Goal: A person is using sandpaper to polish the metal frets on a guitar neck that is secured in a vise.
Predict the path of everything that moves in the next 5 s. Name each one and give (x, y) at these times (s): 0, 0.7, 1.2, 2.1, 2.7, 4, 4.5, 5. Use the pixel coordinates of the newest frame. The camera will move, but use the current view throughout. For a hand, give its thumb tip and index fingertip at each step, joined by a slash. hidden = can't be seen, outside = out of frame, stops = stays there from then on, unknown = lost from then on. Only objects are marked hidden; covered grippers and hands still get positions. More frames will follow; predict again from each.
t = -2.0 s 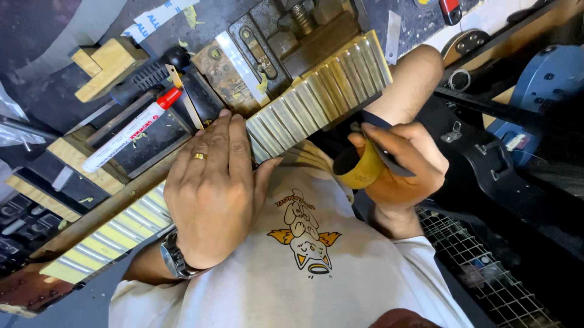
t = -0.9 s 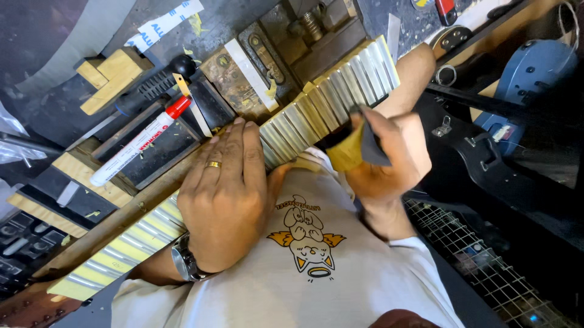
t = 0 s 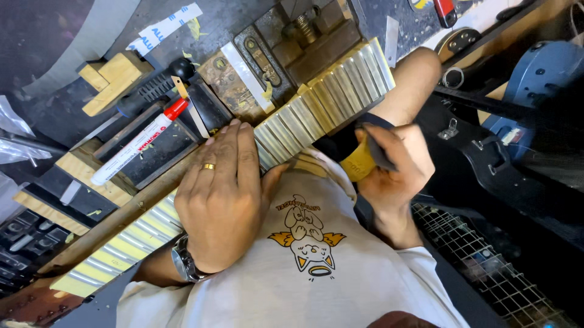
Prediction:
yellow-backed gray sandpaper: (367, 157) (359, 149) (339, 122) (355, 149) (373, 159) (349, 147) (350, 145) (324, 109)
right hand: (356, 131)/(365, 127) (350, 108)/(355, 105) (334, 87)/(342, 78) (341, 124)/(355, 114) (367, 127)/(376, 120) (327, 130)/(354, 111) (330, 130)/(355, 110) (340, 106)/(334, 67)

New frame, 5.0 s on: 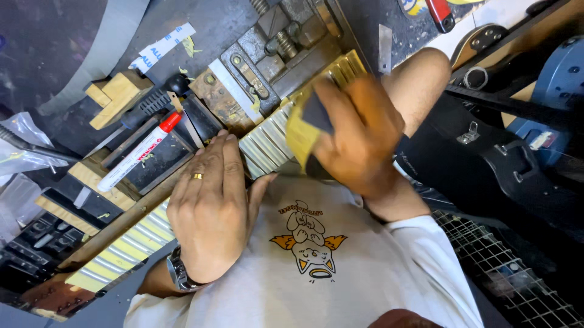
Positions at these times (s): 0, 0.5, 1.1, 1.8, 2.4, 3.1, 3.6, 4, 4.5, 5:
yellow-backed gray sandpaper: (308, 123) (296, 114) (341, 160) (301, 119) (355, 169) (324, 152) (300, 121) (371, 178) (410, 217) (432, 208)
left hand: (276, 172)/(230, 135) (278, 174)/(234, 137) (277, 172)/(232, 136) (275, 173)/(229, 133) (277, 173)/(233, 135) (274, 174)/(230, 135) (276, 172)/(233, 134) (273, 170)/(230, 129) (387, 215)/(382, 206) (420, 196)/(408, 190)
right hand: (321, 121)/(319, 81) (330, 110)/(312, 72) (343, 131)/(344, 124) (333, 120)/(319, 86) (348, 148)/(353, 140) (331, 147)/(333, 118) (348, 123)/(312, 80) (360, 153)/(367, 147) (378, 203)/(383, 185) (399, 183)/(411, 177)

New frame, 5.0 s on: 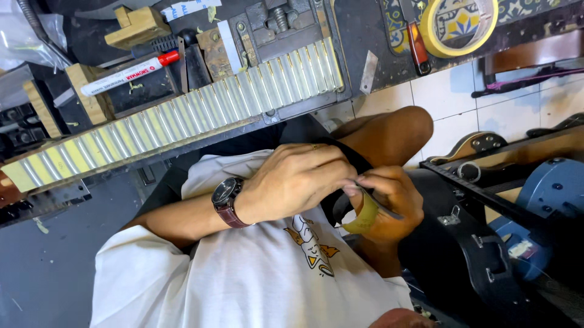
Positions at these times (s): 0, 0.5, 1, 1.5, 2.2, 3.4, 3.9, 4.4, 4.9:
yellow-backed gray sandpaper: (367, 209) (347, 207) (311, 193) (316, 143) (298, 105) (285, 87) (290, 97) (290, 96) (287, 103)
left hand: (354, 183)/(347, 179) (337, 176)/(332, 174) (266, 156)/(281, 156) (227, 138)/(202, 91) (224, 119)/(205, 95) (217, 114)/(205, 91) (220, 117)/(205, 90) (226, 122)/(207, 92) (226, 124)/(207, 94)
right hand: (346, 182)/(360, 181) (332, 176)/(340, 179) (287, 165)/(301, 165) (314, 109)/(322, 105) (304, 74)/(309, 70) (302, 71)/(303, 52) (295, 77)/(310, 62) (299, 75)/(307, 59) (284, 83)/(307, 67)

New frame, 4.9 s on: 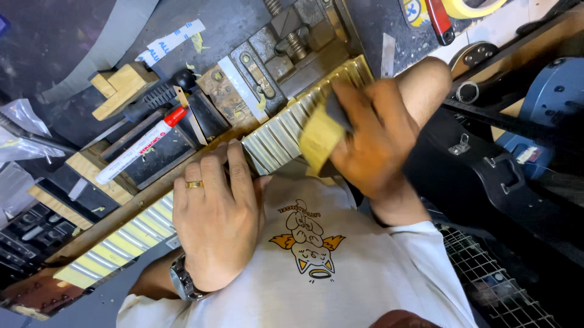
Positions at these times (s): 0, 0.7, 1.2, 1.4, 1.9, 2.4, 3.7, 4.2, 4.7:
yellow-backed gray sandpaper: (324, 130) (348, 156) (341, 154) (312, 113) (312, 114) (356, 163) (323, 119) (316, 109) (330, 130)
right hand: (315, 110)/(335, 84) (344, 129)/(353, 119) (341, 126)/(353, 116) (344, 108)/(328, 69) (346, 116)/(330, 72) (343, 128)/(351, 118) (324, 87)/(333, 74) (326, 76)/(323, 67) (325, 101)/(340, 86)

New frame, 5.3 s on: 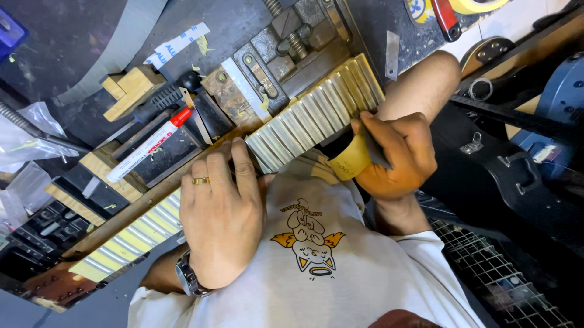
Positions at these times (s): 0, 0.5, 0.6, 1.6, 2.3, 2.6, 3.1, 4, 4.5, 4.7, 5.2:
yellow-backed gray sandpaper: (358, 154) (316, 104) (316, 103) (348, 143) (334, 132) (356, 153) (371, 173) (367, 215) (366, 214) (362, 218) (359, 218)
left hand: (271, 168)/(235, 139) (272, 169)/(235, 141) (272, 168)/(234, 140) (268, 169)/(236, 141) (270, 171)/(240, 138) (271, 169)/(242, 140) (271, 168)/(240, 142) (340, 199)/(337, 200) (333, 200)/(343, 193) (336, 197)/(337, 194) (329, 203)/(339, 193)
right hand: (359, 119)/(366, 115) (347, 106)/(329, 66) (340, 106)/(331, 69) (339, 136)/(354, 110) (348, 113)/(343, 95) (355, 124)/(360, 119) (367, 148)/(369, 142) (339, 202)/(348, 189) (339, 199)/(347, 185) (340, 201)/(346, 187) (337, 196)/(344, 183)

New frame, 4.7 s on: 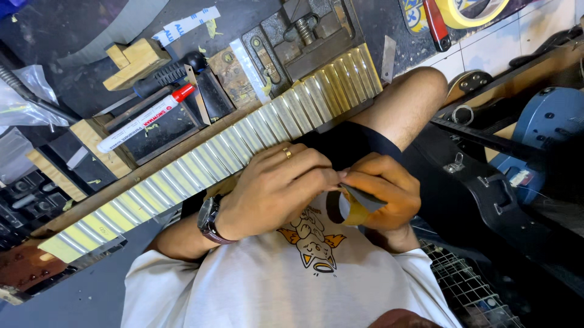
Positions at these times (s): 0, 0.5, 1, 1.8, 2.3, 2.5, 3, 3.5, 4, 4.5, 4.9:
yellow-backed gray sandpaper: (356, 202) (354, 201) (377, 154) (337, 92) (335, 97) (356, 132) (356, 139) (358, 143) (360, 145) (360, 146) (349, 131)
left hand: (333, 177)/(334, 176) (326, 180)/(336, 175) (276, 160)/(228, 123) (274, 147)/(238, 115) (275, 151)/(239, 116) stops
right hand: (335, 187)/(342, 174) (332, 181)/(340, 170) (365, 114)/(375, 115) (334, 55)/(343, 57) (337, 63)/(343, 59) (357, 101)/(364, 97) (361, 111)/(365, 105) (360, 116)/(365, 110) (358, 117)/(366, 111) (359, 120)/(366, 114) (348, 102)/(358, 95)

